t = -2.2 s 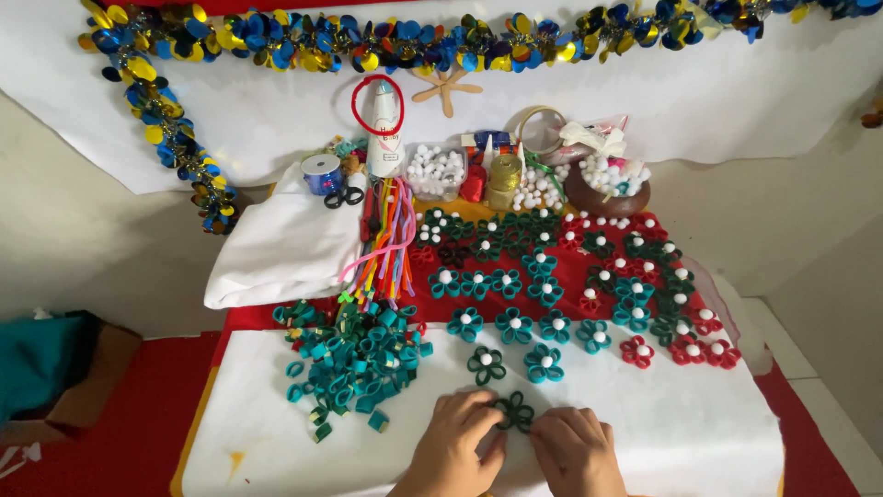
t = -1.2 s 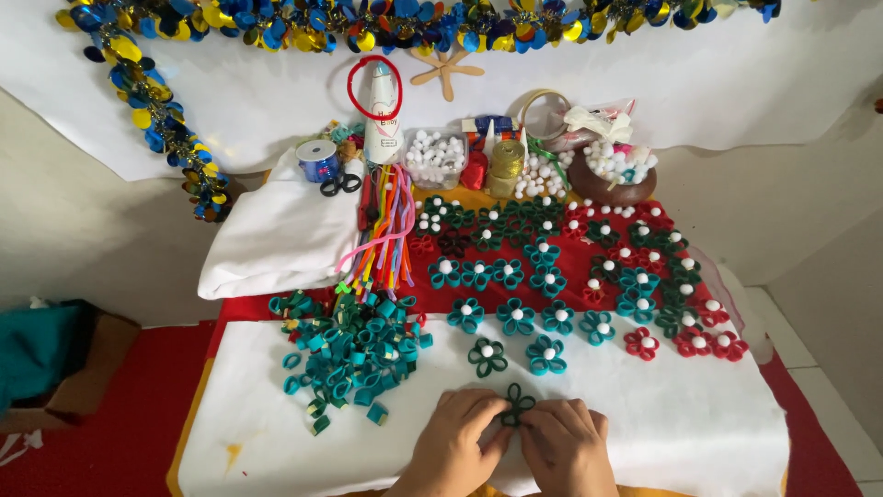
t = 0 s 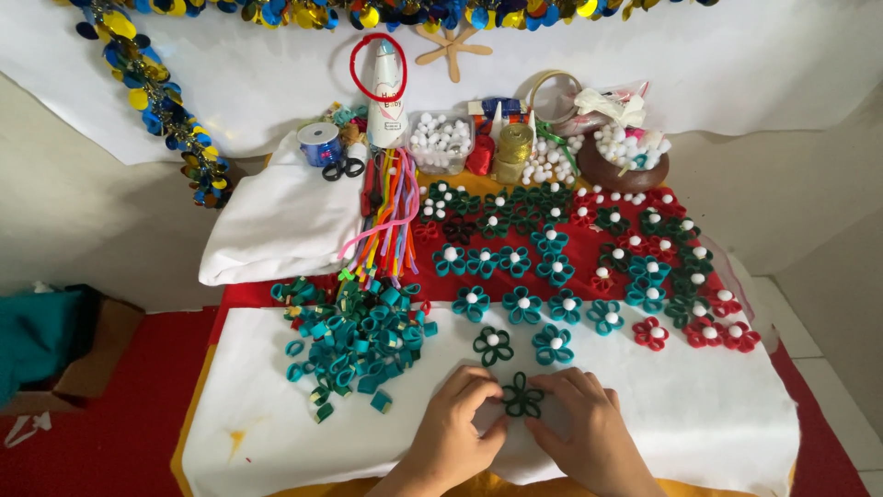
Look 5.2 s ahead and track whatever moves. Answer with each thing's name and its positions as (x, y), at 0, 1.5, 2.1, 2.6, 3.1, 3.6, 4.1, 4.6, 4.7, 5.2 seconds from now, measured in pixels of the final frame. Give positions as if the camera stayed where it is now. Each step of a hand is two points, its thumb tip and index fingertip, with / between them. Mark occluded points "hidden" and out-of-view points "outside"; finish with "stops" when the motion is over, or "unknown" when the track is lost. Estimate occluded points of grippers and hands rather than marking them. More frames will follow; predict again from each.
dark green loop flower: (521, 396) (519, 395) (523, 394) (524, 393) (528, 395) (519, 399) (492, 409) hidden hidden hidden
left hand: (502, 420)/(501, 399) (520, 428)/(511, 412) (520, 423)/(515, 415) (477, 389)/(471, 367) (516, 425)/(512, 392) (508, 419)/(496, 380) (469, 383)/(483, 365) (391, 316)/(381, 293) (358, 315)/(357, 296) (331, 389)/(337, 373)
right hand: (533, 430)/(533, 386) (532, 414)/(525, 404) (560, 397)/(556, 393) (707, 445)/(739, 439) (548, 427)/(550, 397) (516, 423)/(514, 387) (495, 444)/(500, 397) (560, 429)/(560, 411) (568, 424)/(567, 412) (568, 422)/(564, 416)

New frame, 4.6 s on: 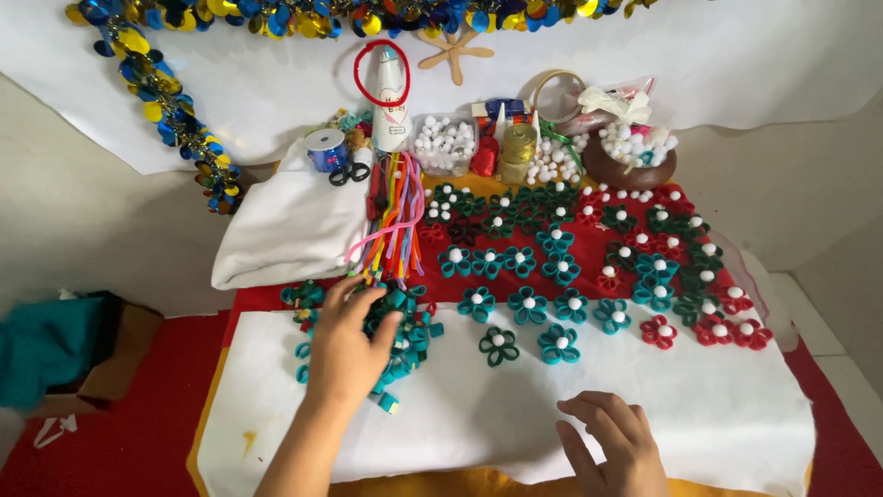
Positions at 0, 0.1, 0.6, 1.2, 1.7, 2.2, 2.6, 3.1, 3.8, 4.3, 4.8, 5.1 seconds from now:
teal felt loop: hidden hidden hidden hidden hidden (524, 413) (520, 409) (517, 406) (549, 403) (547, 393) stops
teal felt loop: hidden hidden hidden hidden hidden (516, 426) (513, 418) (510, 413) (500, 401) (534, 400) stops
left hand: (390, 317)/(379, 295) (357, 317)/(356, 299) (333, 391)/(338, 374) (317, 376)/(324, 361) (371, 360)/(350, 335) (514, 441)/(511, 411) (526, 438)/(522, 409) (518, 432)/(517, 401) (505, 419)/(509, 392) (535, 432)/(536, 403) (530, 417)/(527, 408) (533, 418)/(535, 407)
right hand: (560, 430)/(561, 412) (568, 425)/(568, 413) (570, 423)/(566, 417) (569, 423)/(567, 418) (572, 425)/(568, 418) (550, 443)/(546, 423) (542, 444)/(531, 419) (537, 437)/(526, 416) (558, 425)/(552, 407) (559, 417)/(546, 393) stops

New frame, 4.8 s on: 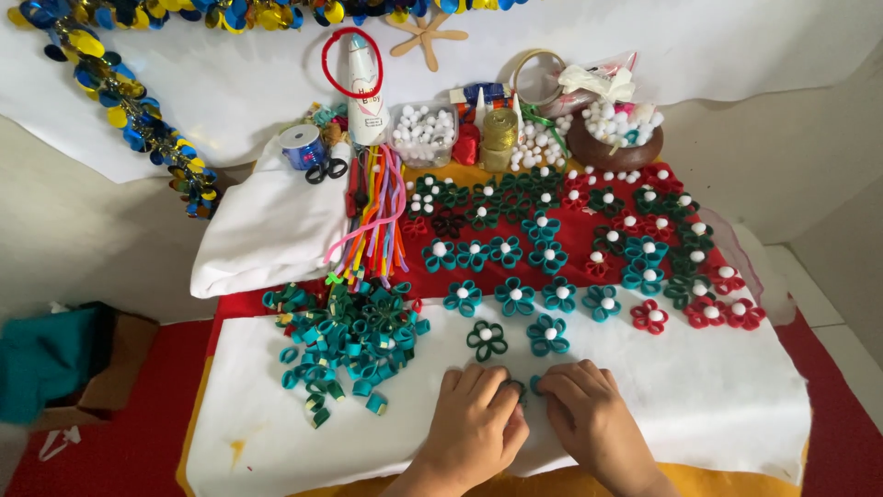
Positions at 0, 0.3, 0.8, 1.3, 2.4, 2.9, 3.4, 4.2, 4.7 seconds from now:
teal felt loop: hidden hidden (518, 405) hidden (570, 413) (551, 396) stops
left hand: (520, 409)/(516, 400) (524, 410)/(525, 399) (513, 432)/(510, 401) (515, 425)/(520, 412) (525, 402)/(527, 392) (521, 406)/(524, 396) (520, 401)/(527, 387) (522, 413)/(521, 383) (527, 420)/(515, 401)
right hand: (551, 404)/(539, 391) (546, 405)/(536, 388) (562, 413)/(552, 398) (544, 442)/(536, 428) (562, 424)/(564, 413) (558, 412)/(554, 400) (559, 416)/(552, 403) (552, 415)/(547, 386) (570, 418)/(577, 403)

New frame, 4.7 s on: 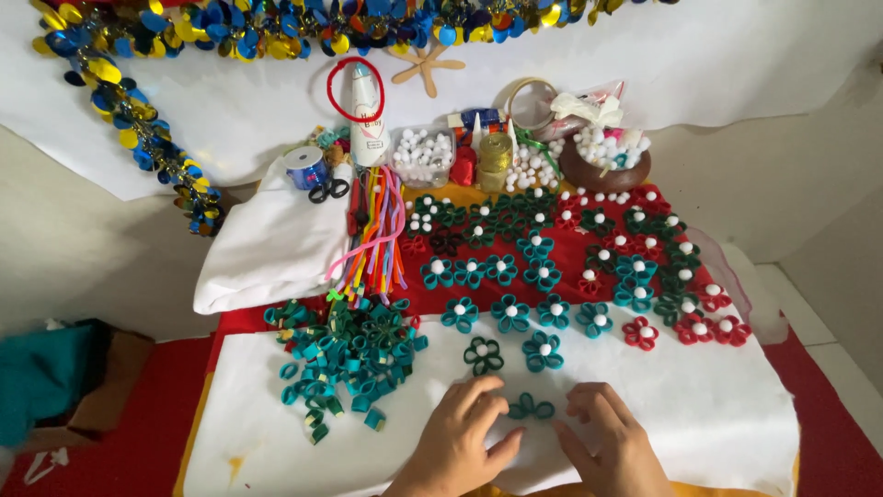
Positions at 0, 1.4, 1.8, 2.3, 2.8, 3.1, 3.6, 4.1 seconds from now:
teal felt loop: (527, 402) (527, 402) (527, 402) (527, 402) (527, 402) (521, 397) (519, 384) (520, 386)
teal felt loop: (544, 410) (544, 410) (544, 410) (544, 410) (537, 407) (530, 410) (528, 403) (526, 396)
teal felt loop: hidden hidden (364, 403) (532, 441) (492, 416) (496, 423) (499, 404) (494, 413)
left hand: (518, 432)/(505, 413) (294, 362)/(291, 359) (386, 410)/(385, 393) (522, 455)/(524, 450) (495, 437)/(488, 427) (507, 431)/(495, 427) (506, 417)/(495, 419) (500, 425)/(489, 418)
right hand: (560, 430)/(567, 415) (604, 405)/(601, 389) (607, 404)/(605, 391) (607, 410)/(602, 392) (537, 430)/(533, 401) (536, 429)/(524, 403) (526, 413)/(519, 394) (526, 416)/(518, 379)

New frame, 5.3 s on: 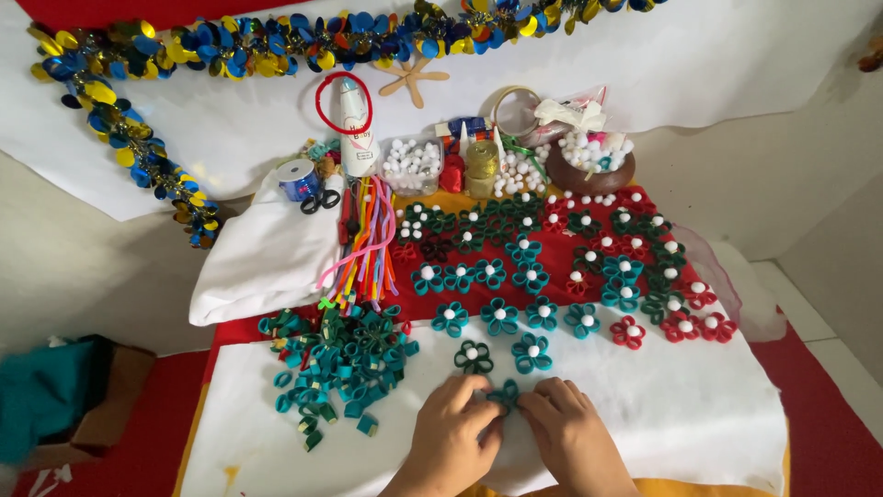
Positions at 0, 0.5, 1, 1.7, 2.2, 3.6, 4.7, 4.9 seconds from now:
left hand: (495, 425)/(497, 418) (494, 428)/(492, 398) (493, 425)/(489, 388) (500, 427)/(500, 409) (500, 429)/(490, 398) (493, 429)/(490, 385) (494, 425)/(488, 397) (494, 425)/(488, 395)

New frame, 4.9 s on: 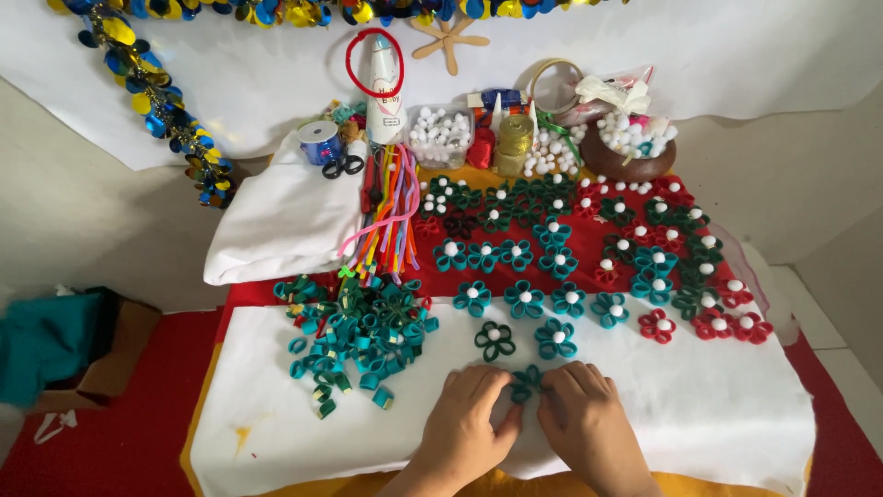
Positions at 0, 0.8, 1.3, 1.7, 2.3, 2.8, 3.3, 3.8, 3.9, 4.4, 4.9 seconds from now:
teal felt loop: (384, 398) (384, 398) (384, 398) (384, 398) (384, 398) (384, 398) (384, 398) (386, 400) (386, 398) (445, 389) (520, 427)
left hand: (516, 409)/(514, 380) (520, 416)/(511, 387) (524, 431)/(520, 407) (519, 421)/(516, 395) (513, 418)/(508, 391) (485, 424)/(486, 422) (369, 378)/(365, 366) (385, 384)/(380, 375) (382, 380)/(378, 373) (438, 401)/(441, 395) (507, 439)/(511, 431)
right hand: (546, 405)/(542, 389) (552, 413)/(549, 379) (556, 410)/(549, 372) (550, 404)/(545, 374) (546, 408)/(537, 370) (557, 401)/(556, 360) (572, 392)/(572, 375) (581, 388)/(577, 378) (583, 390)/(579, 378) (583, 417)/(575, 404) (534, 449)/(533, 430)

